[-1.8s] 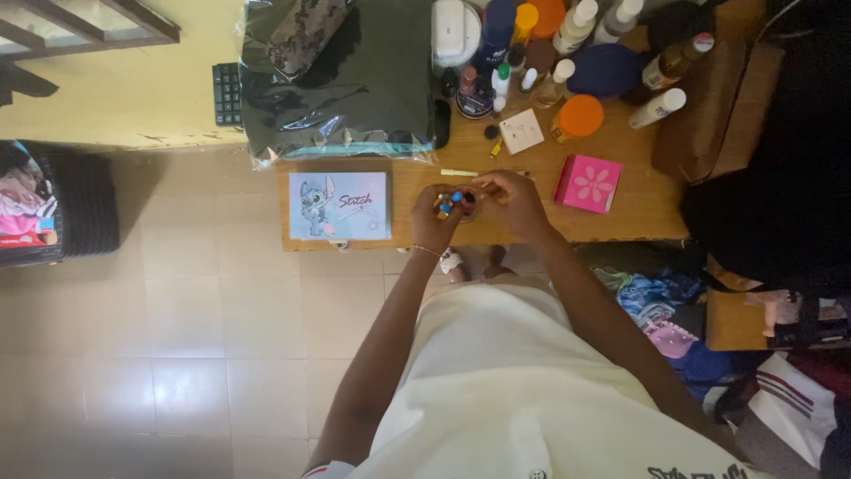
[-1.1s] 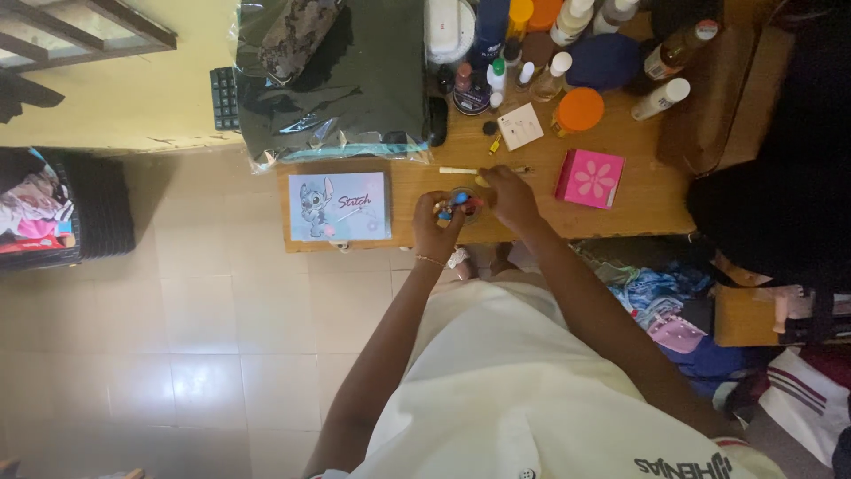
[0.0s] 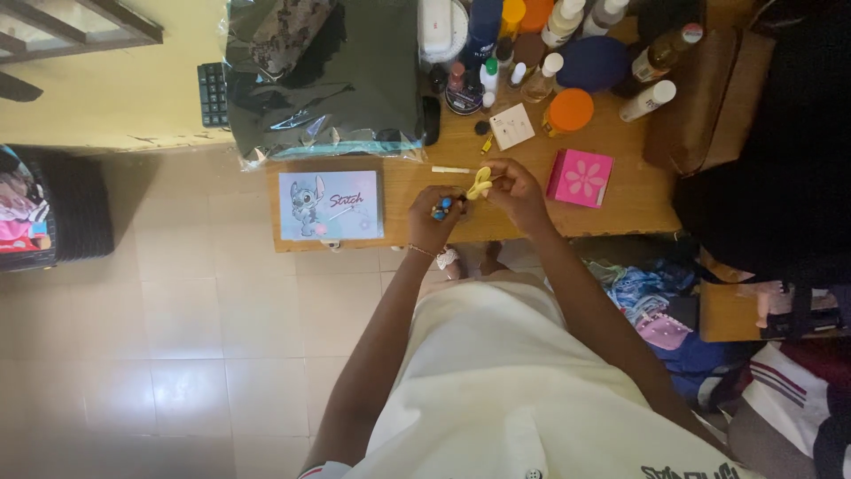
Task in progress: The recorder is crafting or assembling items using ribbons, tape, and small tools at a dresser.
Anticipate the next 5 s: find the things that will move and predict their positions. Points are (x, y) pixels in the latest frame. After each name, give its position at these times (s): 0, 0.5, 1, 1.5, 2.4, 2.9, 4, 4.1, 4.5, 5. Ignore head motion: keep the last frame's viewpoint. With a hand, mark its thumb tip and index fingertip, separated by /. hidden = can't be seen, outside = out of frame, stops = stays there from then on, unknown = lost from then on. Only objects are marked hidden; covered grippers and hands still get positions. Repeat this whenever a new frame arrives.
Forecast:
clear jar holding pens and tools: (449, 206) (450, 203) (448, 202) (446, 204) (446, 208) (460, 197) (460, 190) (460, 188) (460, 188) (468, 191)
long white pen: (459, 170) (459, 170) (459, 170) (459, 170) (458, 170) (508, 159) (484, 167) (487, 161) (517, 160) (507, 166)
left hand: (460, 203)/(456, 191) (456, 201)/(453, 188) (459, 201)/(451, 184) (457, 205)/(453, 190) (456, 226)/(444, 188) (466, 216)/(450, 180) (476, 209)/(474, 193) (470, 202)/(470, 191) (451, 205)/(437, 157) (458, 205)/(463, 179)
right hand: (485, 191)/(485, 165) (471, 202)/(472, 191) (468, 205)/(467, 196) (471, 205)/(467, 198) (479, 188)/(477, 179) (509, 166)/(508, 163) (486, 175)/(495, 160) (491, 168)/(499, 147) (544, 136)/(538, 129) (526, 151)/(523, 146)

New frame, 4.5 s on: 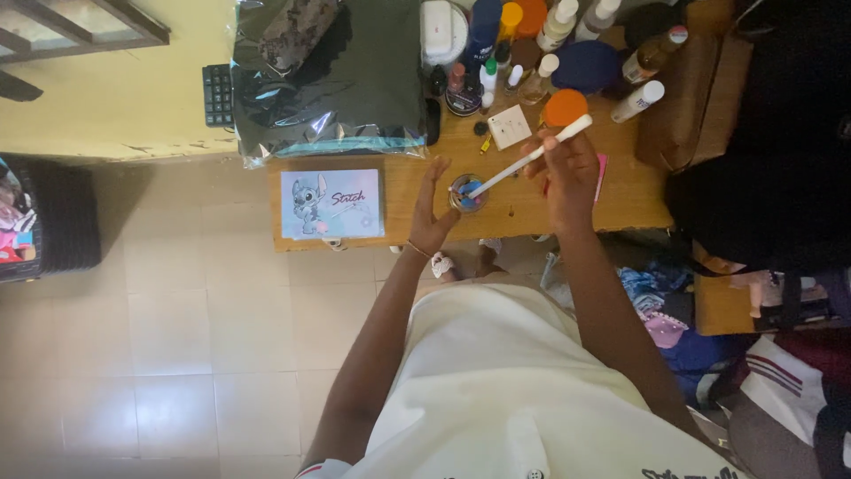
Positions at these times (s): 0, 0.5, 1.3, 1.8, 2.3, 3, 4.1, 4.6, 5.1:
clear jar holding pens and tools: (465, 193) (471, 197) (463, 206) (455, 217) (457, 207) (456, 202) stops
long white pen: (531, 156) (520, 163) (476, 181) (460, 177) stops
small metal clip: (513, 173) (513, 173) (513, 173) (513, 173) (502, 187) (485, 197) hidden hidden hidden
small yellow tube: (485, 145) (485, 145) (485, 145) (485, 145) (485, 145) (485, 145) (482, 156) (486, 186) (475, 195)
left hand: (455, 210)/(443, 162) (460, 211)/(466, 185) (461, 220)/(459, 192) (460, 230)/(452, 196) (463, 223)/(452, 183) (469, 216)/(463, 191) stops
right hand: (548, 140)/(542, 135) (531, 155)/(526, 151) (471, 191)/(467, 180) (466, 204)/(458, 184) (504, 192)/(505, 185) (490, 197)/(489, 193) (486, 179)/(478, 161) (489, 186)/(488, 181) (479, 200)/(479, 188)

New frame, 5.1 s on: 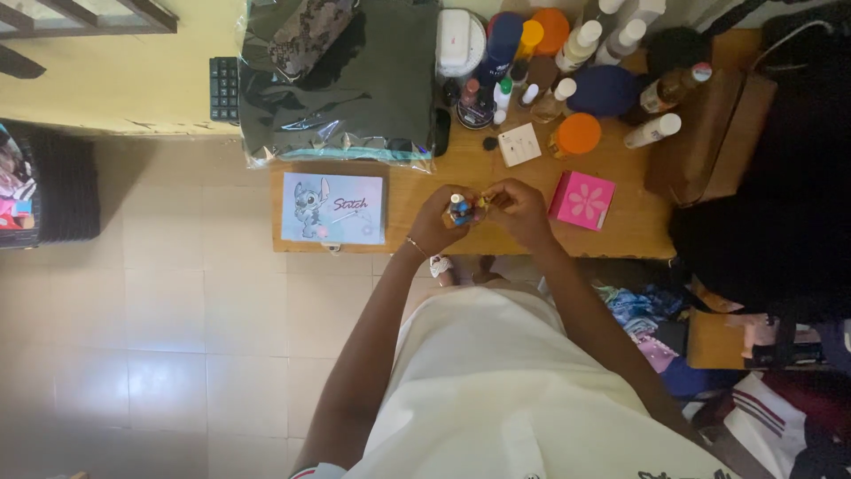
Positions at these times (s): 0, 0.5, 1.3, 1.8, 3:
clear jar holding pens and tools: (463, 209) (467, 210) (544, 170) (813, 4) outside
left hand: (471, 225)/(469, 197) (463, 229)/(461, 186) (497, 221)/(499, 181) (569, 153)/(581, 110) (747, 54)/(776, 18)
right hand: (486, 208)/(487, 196) (472, 233)/(476, 188) (533, 197)/(552, 168) (783, 38)/(829, 17) outside

